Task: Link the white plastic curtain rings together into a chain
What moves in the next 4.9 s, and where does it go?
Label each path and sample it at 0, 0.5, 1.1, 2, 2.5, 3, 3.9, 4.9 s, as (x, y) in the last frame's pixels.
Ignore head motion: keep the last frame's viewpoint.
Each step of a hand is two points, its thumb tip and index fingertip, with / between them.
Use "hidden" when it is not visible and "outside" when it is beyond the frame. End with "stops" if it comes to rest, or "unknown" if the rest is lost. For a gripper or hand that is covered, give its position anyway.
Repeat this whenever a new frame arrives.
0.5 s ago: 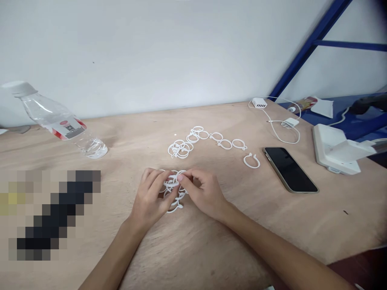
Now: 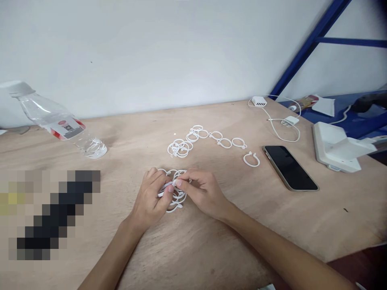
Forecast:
bunch of white curtain rings: (169, 187) (171, 185) (172, 184) (172, 186) (173, 186) (172, 185) (174, 186) (167, 175)
white curtain ring: hidden (184, 172) (191, 166) stops
white curtain ring: hidden hidden (186, 152) (201, 150) (201, 150) (202, 150) (198, 158) (198, 155)
left hand: (173, 183)/(172, 191) (172, 183)/(172, 185) (179, 187)/(178, 177) (174, 185)/(175, 187) (171, 182)/(170, 194) (169, 180)/(169, 193) (174, 181)/(176, 189) (168, 181)/(177, 177)
right hand: (177, 180)/(174, 188) (182, 164)/(181, 166) (181, 152)/(181, 156) (180, 171)/(178, 184) (177, 176)/(180, 188) (206, 156)/(205, 154) (199, 159)/(194, 157) (175, 186)/(170, 191)

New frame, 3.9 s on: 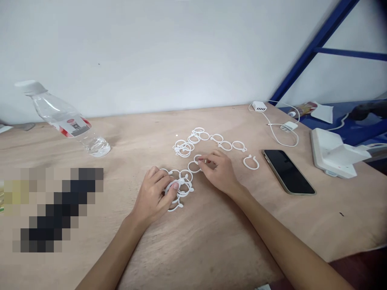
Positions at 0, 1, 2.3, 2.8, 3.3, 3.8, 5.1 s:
bunch of white curtain rings: (176, 186) (170, 174) (176, 182) (177, 182) (176, 183) (176, 183) (177, 177)
open white curtain ring: hidden hidden hidden (200, 150) (207, 150) (222, 159) (222, 159)
white curtain ring: hidden hidden hidden hidden hidden (227, 155) (181, 173)
left hand: (177, 181)/(178, 189) (172, 180)/(179, 177) (185, 189)/(180, 177) (186, 188)/(180, 176) (184, 187)/(179, 170) (181, 184)/(180, 173) (176, 181)/(176, 186)
right hand: (201, 160)/(196, 158) (177, 186)/(173, 190) (193, 155)/(190, 153) (198, 149)/(197, 152) (209, 150)/(208, 154) (223, 146)/(221, 149) (182, 173)/(179, 175)

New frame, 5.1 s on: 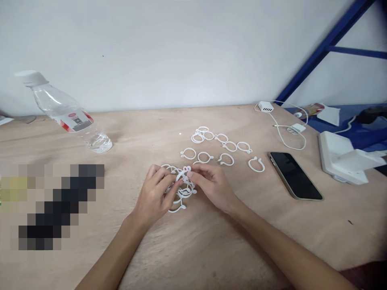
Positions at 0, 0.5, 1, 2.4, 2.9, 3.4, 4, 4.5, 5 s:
bunch of white curtain rings: (181, 177) (180, 181) (177, 182) stops
white curtain ring: (189, 153) (189, 153) (189, 153) (189, 174) (180, 184) hidden hidden hidden hidden
white curtain ring: (230, 146) (230, 146) (230, 146) (230, 146) (230, 146) (230, 146) (230, 146) (229, 147) (202, 164)
left hand: (180, 181)/(179, 186) (180, 185)/(181, 185) (177, 186)/(178, 191) (183, 187)/(181, 175) (183, 189)/(181, 188) (181, 190)/(175, 195) (179, 188)/(173, 193) (180, 184)/(180, 183) (177, 183)/(179, 168)
right hand: (187, 173)/(183, 175) (186, 171)/(183, 183) (185, 170)/(180, 181) (194, 166)/(192, 165) (186, 173)/(183, 176) (182, 177)/(179, 181) (237, 143)/(233, 140) (226, 147)/(224, 145) (209, 150)/(205, 151)

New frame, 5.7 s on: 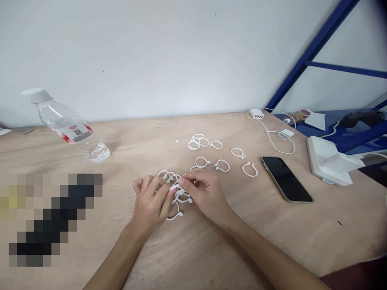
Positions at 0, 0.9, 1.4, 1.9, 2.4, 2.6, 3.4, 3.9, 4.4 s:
white curtain ring: hidden hidden hidden (205, 141) (182, 166) (170, 180) hidden hidden hidden
right hand: (179, 179)/(179, 183) (174, 184)/(175, 194) (201, 152)/(197, 151) (207, 146)/(206, 147) (187, 174)/(185, 174) (179, 190)/(173, 192) (180, 182)/(175, 193) (180, 184)/(176, 180) (178, 185)/(177, 189)

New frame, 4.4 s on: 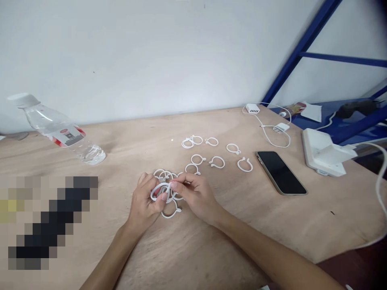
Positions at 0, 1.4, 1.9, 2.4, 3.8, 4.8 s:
bunch of white curtain rings: (161, 192) (160, 179) (167, 184) (169, 187) (161, 188) (166, 189)
white curtain ring: (188, 143) (159, 175) hidden hidden hidden hidden
white curtain ring: (187, 145) (187, 145) (187, 145) (187, 145) (161, 187) hidden
left hand: (168, 191)/(159, 198) (164, 181)/(166, 173) (170, 188)/(171, 173) (173, 191)/(176, 176) (156, 178)/(164, 184) (160, 182)/(166, 188)
right hand: (171, 184)/(171, 188) (171, 185)/(165, 186) (173, 179)/(169, 175) (173, 176)/(171, 177) (168, 180)/(163, 178) (200, 146)/(196, 144)

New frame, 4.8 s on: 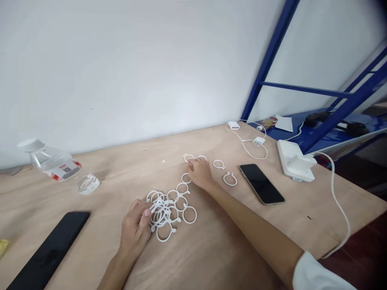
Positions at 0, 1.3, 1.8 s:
white curtain ring: (189, 159) (150, 208) hidden
left hand: (150, 206)/(157, 211) (156, 213)/(156, 217) (159, 209)/(160, 206)
right hand: (188, 166)/(185, 163) (160, 197)/(155, 197) (183, 183)/(179, 182)

